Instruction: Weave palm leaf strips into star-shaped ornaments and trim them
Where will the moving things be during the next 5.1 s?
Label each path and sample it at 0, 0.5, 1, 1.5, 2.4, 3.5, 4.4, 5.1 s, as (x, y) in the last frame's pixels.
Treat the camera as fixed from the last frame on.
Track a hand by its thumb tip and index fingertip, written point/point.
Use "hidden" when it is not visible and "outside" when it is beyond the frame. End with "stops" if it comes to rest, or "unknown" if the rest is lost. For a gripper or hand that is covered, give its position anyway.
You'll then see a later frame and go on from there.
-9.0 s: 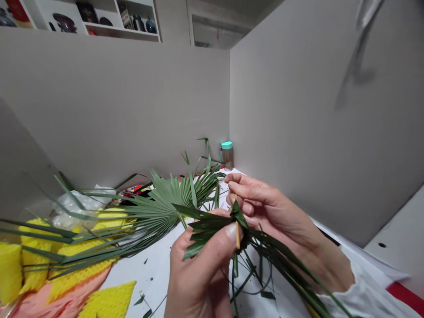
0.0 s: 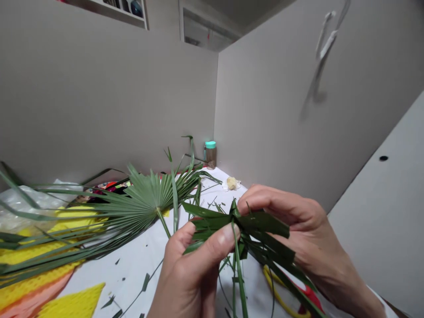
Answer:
woven palm leaf star ornament: (235, 224) (232, 218) (228, 214) (229, 217) (218, 213) (188, 253) (264, 263) (263, 262)
left hand: (236, 224)/(216, 214) (234, 219)/(225, 214) (230, 218)/(225, 206) (233, 221)/(223, 213) (220, 218)/(204, 205) (211, 200)/(219, 205) (257, 271)/(258, 256) (259, 265)/(250, 245)
right hand: (239, 220)/(242, 229) (235, 213)/(241, 220) (232, 213)/(235, 213) (240, 213)/(242, 219) (249, 222)/(252, 230) (267, 252)/(263, 231) (284, 257)/(282, 263) (275, 276)/(263, 270)

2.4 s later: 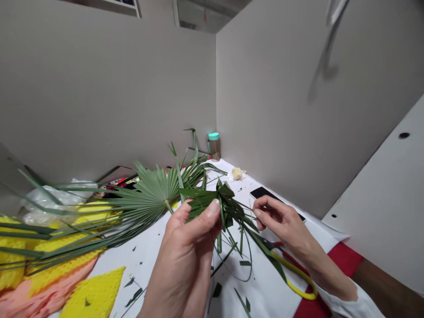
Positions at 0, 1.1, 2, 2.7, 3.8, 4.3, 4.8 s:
woven palm leaf star ornament: (221, 201) (186, 237) (266, 246) (266, 245) (256, 251) (254, 250) (253, 248)
left hand: (222, 205)/(205, 194) (206, 187)/(215, 192) (260, 254)/(260, 240) (261, 248)/(253, 230) (258, 242)/(253, 239) (256, 244)/(249, 239) (257, 246)/(242, 227)
right hand: (253, 209)/(256, 216) (268, 236)/(263, 216) (286, 240)/(282, 245) (278, 258)/(267, 253) (266, 248)/(262, 248) (288, 271)/(274, 266) (297, 277)/(275, 279)

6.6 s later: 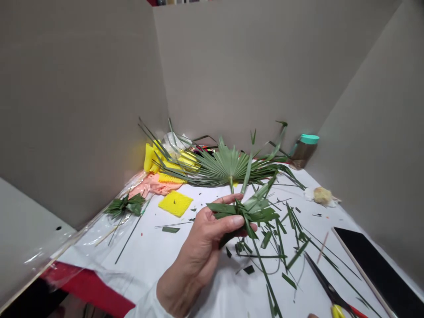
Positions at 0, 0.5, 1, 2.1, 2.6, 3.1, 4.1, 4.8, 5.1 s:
woven palm leaf star ornament: (242, 213) (196, 200) (199, 210) (279, 259) (278, 252) (278, 251) (273, 250) (279, 255) (279, 261)
left hand: (246, 217)/(240, 196) (197, 201)/(197, 185) (198, 210)/(203, 187) (274, 254)/(254, 218) (242, 229)/(244, 214) (284, 265)/(267, 235) (274, 260)/(249, 231) (276, 260)/(264, 236) (280, 265)/(268, 241)

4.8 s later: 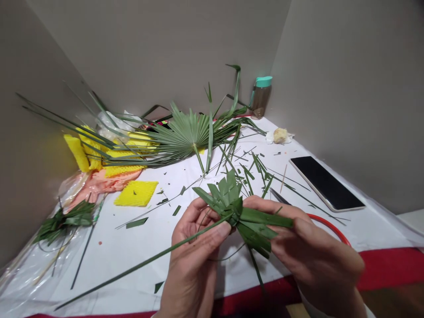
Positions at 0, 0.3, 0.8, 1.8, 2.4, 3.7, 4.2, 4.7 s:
woven palm leaf star ornament: (234, 211) (237, 215) (238, 219) (235, 223) (233, 223) (226, 215) stops
left hand: (233, 216)/(218, 196) (237, 221)/(223, 200) (240, 227)/(222, 206) (240, 229)/(222, 237) (236, 228)/(217, 227) unknown
right hand: (291, 210)/(249, 202) (257, 207)/(247, 205) (236, 224)/(239, 224) (234, 230)/(244, 231) (233, 229)/(238, 224) outside/(201, 278) unknown

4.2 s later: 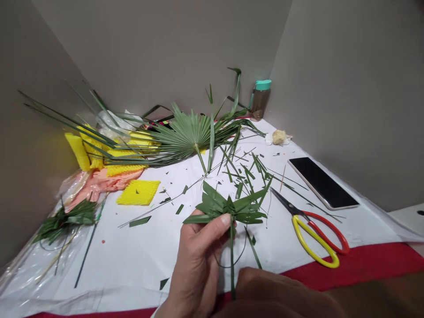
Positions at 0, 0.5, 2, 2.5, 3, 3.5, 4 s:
woven palm leaf star ornament: (231, 210) (232, 209) (229, 206) (216, 203) (196, 236) (217, 263) (244, 249)
left hand: (231, 207)/(222, 215) (231, 208)/(218, 224) (228, 209)/(224, 219) (213, 203)/(207, 200) (210, 227)/(214, 193) (245, 262)/(236, 262) unknown

